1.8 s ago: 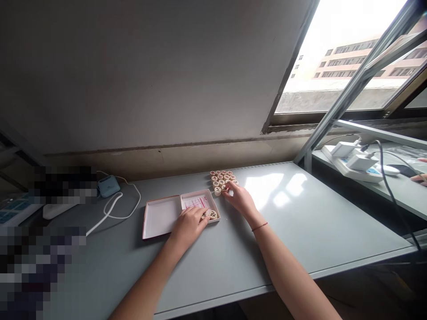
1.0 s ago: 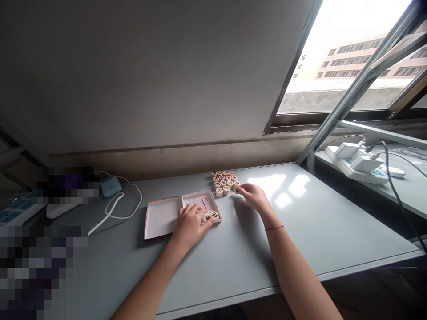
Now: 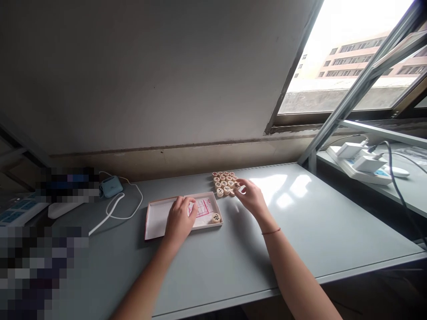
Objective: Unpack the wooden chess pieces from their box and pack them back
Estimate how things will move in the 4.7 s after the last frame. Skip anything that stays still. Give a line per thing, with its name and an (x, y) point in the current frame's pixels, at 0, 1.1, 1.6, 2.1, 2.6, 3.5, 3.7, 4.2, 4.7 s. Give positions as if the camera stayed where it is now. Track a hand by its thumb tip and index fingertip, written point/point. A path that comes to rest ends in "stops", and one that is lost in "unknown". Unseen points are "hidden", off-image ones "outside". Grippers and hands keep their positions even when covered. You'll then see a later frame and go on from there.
round wooden chess piece: (217, 218) (215, 214) (215, 199) (228, 186) (237, 187) (242, 192) stops
left hand: (194, 205)/(195, 204) (216, 219)/(215, 221) (212, 214)/(214, 214) (212, 212)/(212, 209) (212, 215)/(212, 218) (185, 209)/(189, 207) (185, 210)/(189, 210) (187, 210)/(191, 210) (195, 229)/(193, 228)
right hand: (233, 189)/(232, 183) (213, 203)/(212, 209) (218, 204)/(211, 201) (227, 191)/(226, 186) (234, 193)/(232, 189) (242, 193)/(241, 191) (241, 193)/(239, 190) (209, 203)/(203, 201) (210, 203)/(208, 203)

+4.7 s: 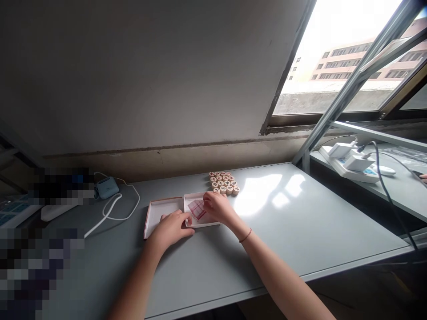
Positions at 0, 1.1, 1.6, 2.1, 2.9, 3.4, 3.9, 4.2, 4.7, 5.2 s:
shallow pink box base: (202, 210) (199, 202) (200, 200) (200, 200) (200, 200) (200, 200) (199, 201) (203, 209) (206, 218) (208, 221)
pink box lid: (164, 218) (164, 209) stops
folded red-lined chess board sheet: (199, 209) (232, 206) (232, 206) (230, 202) (230, 202) (230, 202) (229, 208) (230, 210) (222, 218) (202, 204)
left hand: (192, 229)/(190, 228) (188, 218)/(187, 221) (192, 216)/(190, 212) (203, 237)/(202, 243) (204, 237)/(203, 242) (204, 228)/(203, 235) (196, 216)/(201, 218) (197, 224)/(204, 227) (193, 207)/(196, 202) (198, 202)/(204, 205)
right hand: (207, 203)/(205, 203) (239, 203)/(239, 198) (237, 198)/(239, 201) (215, 228)/(219, 232) (216, 227)/(220, 233) (218, 219)/(222, 225) (233, 209)/(230, 208) (230, 207)/(236, 210) (220, 213)/(224, 215) (211, 206)/(208, 205)

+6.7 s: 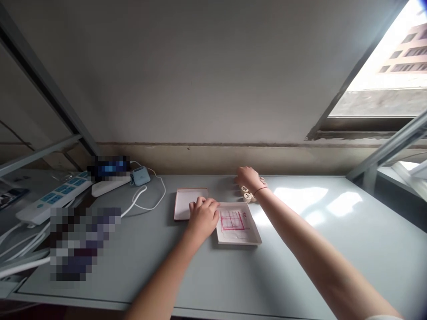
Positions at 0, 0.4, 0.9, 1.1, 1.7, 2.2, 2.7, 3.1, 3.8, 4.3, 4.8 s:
round wooden chess piece: (238, 179) (231, 179) (230, 203) (216, 207) (217, 209) (218, 211) hidden hidden hidden hidden hidden
round wooden chess piece: hidden hidden hidden hidden hidden hidden (245, 178) (245, 177) (241, 196) (234, 212) (226, 210)
left hand: (215, 210)/(220, 206) (222, 207)/(219, 195) (223, 207)/(224, 200) (218, 207)/(220, 203) (212, 209)/(219, 199) (217, 212)/(223, 204) (220, 211)/(224, 209) (222, 215)/(225, 211) (231, 207)/(236, 203) (226, 216)/(229, 208) (224, 215)/(229, 210)
right hand: (240, 179)/(237, 178) (231, 181)/(229, 177) (232, 202)/(231, 199) (241, 197)/(241, 195) (226, 213)/(222, 212) (224, 210)/(221, 207) (247, 178)/(246, 179) (245, 181)/(245, 178) (242, 195)/(240, 191) (236, 215)/(236, 214) (232, 215)/(231, 215)

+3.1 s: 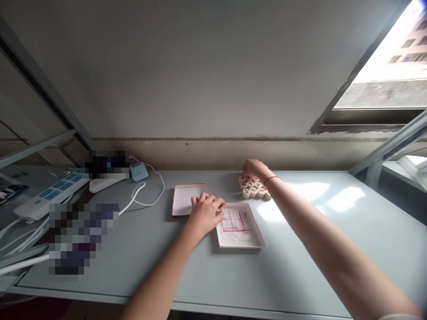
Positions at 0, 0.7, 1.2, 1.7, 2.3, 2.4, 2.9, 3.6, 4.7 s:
round wooden chess piece: (245, 172) (240, 192) (233, 207) (225, 205) hidden hidden hidden hidden hidden
round wooden chess piece: hidden hidden hidden hidden (252, 171) (250, 172) (247, 165) (248, 192) (236, 208)
left hand: (221, 211)/(224, 207) (229, 202)/(235, 198) (224, 211)/(228, 204) (222, 210)/(227, 205) (228, 211)/(233, 207) (229, 212)/(234, 207) (232, 204)/(233, 192) (237, 209)/(236, 209) (234, 211)/(231, 205)
right hand: (245, 176)/(245, 173) (241, 191)/(239, 187) (235, 210)/(235, 209) (231, 211)/(230, 211) (252, 171)/(252, 171) (252, 173)/(251, 172) (245, 168)/(245, 163) (250, 193)/(247, 189) (244, 200)/(246, 201)

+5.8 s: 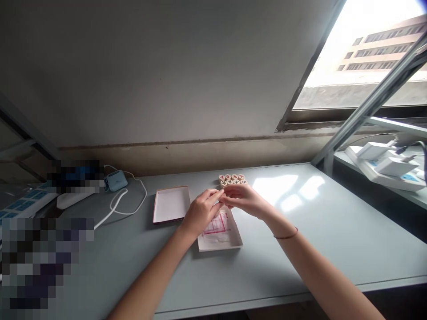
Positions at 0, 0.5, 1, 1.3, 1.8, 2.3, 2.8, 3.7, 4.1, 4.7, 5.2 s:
round wooden chess piece: (223, 194) (236, 192) (226, 208) stops
round wooden chess piece: hidden hidden hidden hidden (219, 181) (205, 186) (201, 218) (200, 213) (200, 213) hidden hidden
round wooden chess piece: hidden hidden hidden hidden hidden hidden (223, 194) (205, 224) (203, 221) stops
round wooden chess piece: hidden hidden hidden hidden hidden hidden hidden hidden hidden (227, 177) (209, 190)
left hand: (220, 203)/(226, 191) (226, 214)/(227, 216) (216, 214)/(215, 206) (212, 214)/(213, 210) (213, 217)/(212, 209) (209, 199)/(208, 183) (204, 221)/(205, 220) (194, 212)/(203, 210) (200, 215)/(206, 205) (211, 229)/(211, 208) (209, 199)/(212, 187)
right hand: (220, 201)/(218, 199) (236, 195)/(236, 192) (229, 212)/(227, 213) (226, 208)/(224, 207) (219, 180)/(218, 179) (204, 185)/(203, 182) (220, 194)/(219, 191) (209, 226)/(207, 224) (211, 209)/(213, 208) (228, 180)/(228, 178) (208, 195)/(207, 191)

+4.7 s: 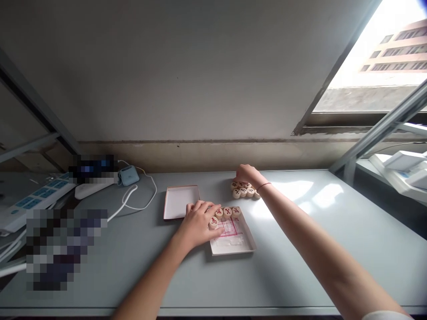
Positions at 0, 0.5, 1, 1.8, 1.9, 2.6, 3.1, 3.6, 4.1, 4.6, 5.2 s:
round wooden chess piece: (238, 179) (222, 191) (237, 198) (224, 219) (224, 219) (221, 220) hidden hidden hidden hidden hidden
round wooden chess piece: hidden hidden hidden hidden hidden (242, 180) (233, 184) (250, 199) (234, 220) stops
left hand: (222, 229)/(222, 208) (222, 199)/(224, 188) (222, 221)/(223, 220) (217, 226)/(221, 208) (218, 226)/(221, 210) (225, 225)/(227, 210) (230, 212)/(228, 193) (232, 224)/(234, 224) (229, 227)/(231, 206) (236, 225)/(237, 206) (234, 225)/(237, 209)
right hand: (239, 182)/(239, 180) (221, 195)/(219, 191) (236, 194)/(235, 191) (227, 224)/(226, 223) (226, 223)/(226, 224) (243, 179)/(243, 177) (231, 185)/(230, 182) (250, 198)/(247, 196) (234, 225)/(234, 226) (246, 200)/(245, 201) (248, 180)/(248, 180)

